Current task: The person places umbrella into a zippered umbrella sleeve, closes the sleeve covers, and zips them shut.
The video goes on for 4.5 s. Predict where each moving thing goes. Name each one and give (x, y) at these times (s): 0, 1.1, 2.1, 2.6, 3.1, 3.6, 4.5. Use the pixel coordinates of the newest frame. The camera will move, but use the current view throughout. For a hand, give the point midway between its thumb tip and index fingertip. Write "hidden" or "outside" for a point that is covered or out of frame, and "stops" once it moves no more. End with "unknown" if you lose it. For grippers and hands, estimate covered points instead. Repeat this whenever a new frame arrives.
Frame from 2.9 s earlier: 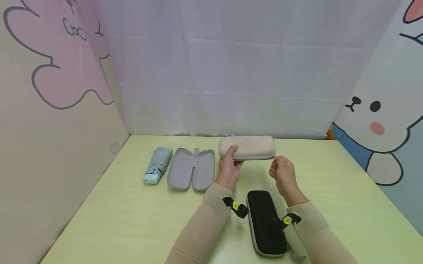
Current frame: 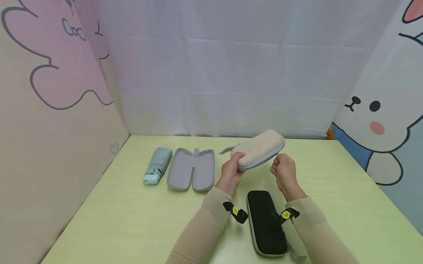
beige zippered umbrella case: (258, 150) (258, 148) (254, 156) (253, 156) (250, 155) (248, 154) (245, 152)
left hand: (243, 153) (245, 152) (251, 159) (249, 157) (247, 155) (245, 154) (241, 152)
right hand: (277, 160) (269, 162) (272, 160) (270, 162) (270, 162) (269, 164) (269, 167)

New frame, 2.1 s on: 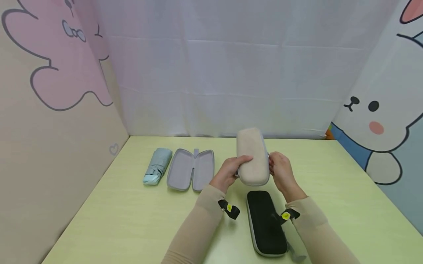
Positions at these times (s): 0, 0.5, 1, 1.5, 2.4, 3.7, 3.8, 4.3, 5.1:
beige zippered umbrella case: (253, 156) (252, 156) (250, 155) (248, 154) (245, 152) (241, 152) (241, 153) (236, 153) (232, 152)
left hand: (251, 159) (249, 157) (247, 155) (244, 154) (240, 152) (240, 151) (240, 151) (235, 151) (231, 150)
right hand: (271, 160) (270, 162) (269, 162) (269, 164) (268, 167) (272, 163) (272, 164) (266, 168) (256, 168)

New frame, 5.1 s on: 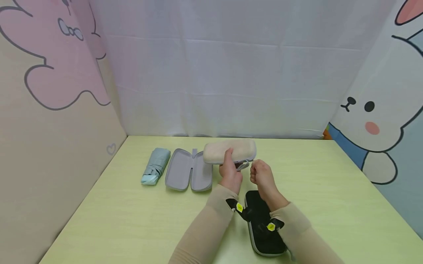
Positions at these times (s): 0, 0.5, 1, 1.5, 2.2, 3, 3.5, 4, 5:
beige zippered umbrella case: (230, 152) (230, 153) (239, 152) (263, 160) (288, 174) stops
left hand: (229, 150) (230, 151) (238, 152) (256, 161) (229, 158) (192, 149) (157, 156) (154, 166) (155, 157)
right hand: (253, 168) (250, 168) (266, 160) (271, 163) (295, 176) (299, 176) (249, 165) (216, 180) (208, 183)

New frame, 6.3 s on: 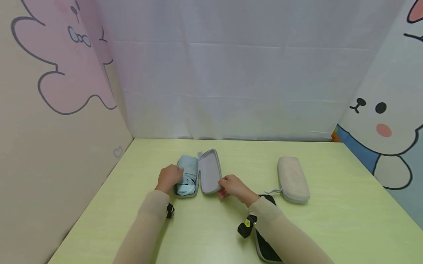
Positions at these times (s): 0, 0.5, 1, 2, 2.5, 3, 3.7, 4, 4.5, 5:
pale blue zippered umbrella case with gray lining: (199, 174) (203, 174) (199, 175) (196, 177) (198, 177) (202, 172) (215, 166) (221, 169) stops
left hand: (179, 173) (186, 176) (185, 172) (189, 174) (189, 173) (196, 166) (212, 161) (217, 163) stops
right hand: (217, 184) (221, 174) (204, 179) (198, 180) (204, 183) (209, 178) (231, 162) (231, 157) (232, 159) (234, 160)

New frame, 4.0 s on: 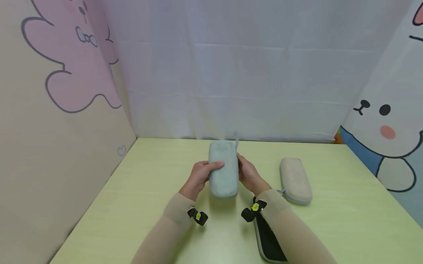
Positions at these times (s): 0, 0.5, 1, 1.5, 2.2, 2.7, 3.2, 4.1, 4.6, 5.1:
pale blue zippered umbrella case with gray lining: (223, 169) (222, 169) (223, 168) (222, 168) (219, 165) (219, 166) (220, 166) (217, 164) (215, 162) (213, 160)
left hand: (220, 163) (219, 163) (220, 163) (219, 162) (215, 160) (215, 160) (215, 159) (212, 156) (210, 155) (206, 153)
right hand: (233, 157) (235, 159) (237, 161) (238, 164) (235, 167) (235, 169) (234, 165) (233, 167) (231, 170) (230, 171)

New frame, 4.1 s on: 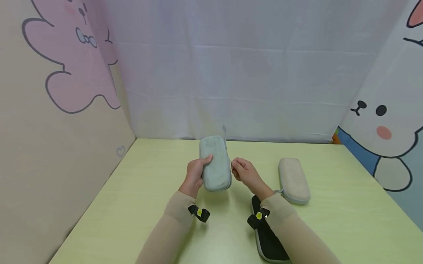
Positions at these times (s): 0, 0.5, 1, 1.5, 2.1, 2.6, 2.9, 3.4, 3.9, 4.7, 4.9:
pale blue zippered umbrella case with gray lining: (215, 164) (214, 162) (212, 160) (207, 156) (205, 155) (202, 154) (207, 154) (211, 154) (209, 152) stops
left hand: (211, 156) (208, 155) (205, 153) (201, 150) (198, 149) (195, 150) (199, 150) (203, 151) (201, 149) stops
right hand: (231, 166) (230, 169) (229, 170) (227, 172) (227, 173) (225, 176) (233, 168) (237, 165) (234, 166) (231, 169) (236, 165)

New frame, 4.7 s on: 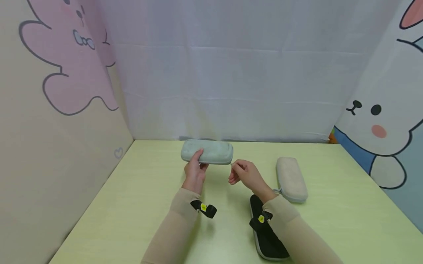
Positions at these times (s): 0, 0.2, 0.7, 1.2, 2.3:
pale blue zippered umbrella case with gray lining: (207, 152) (209, 151) (219, 153) stops
right hand: (230, 169) (234, 165) (247, 158) (249, 158) (242, 162)

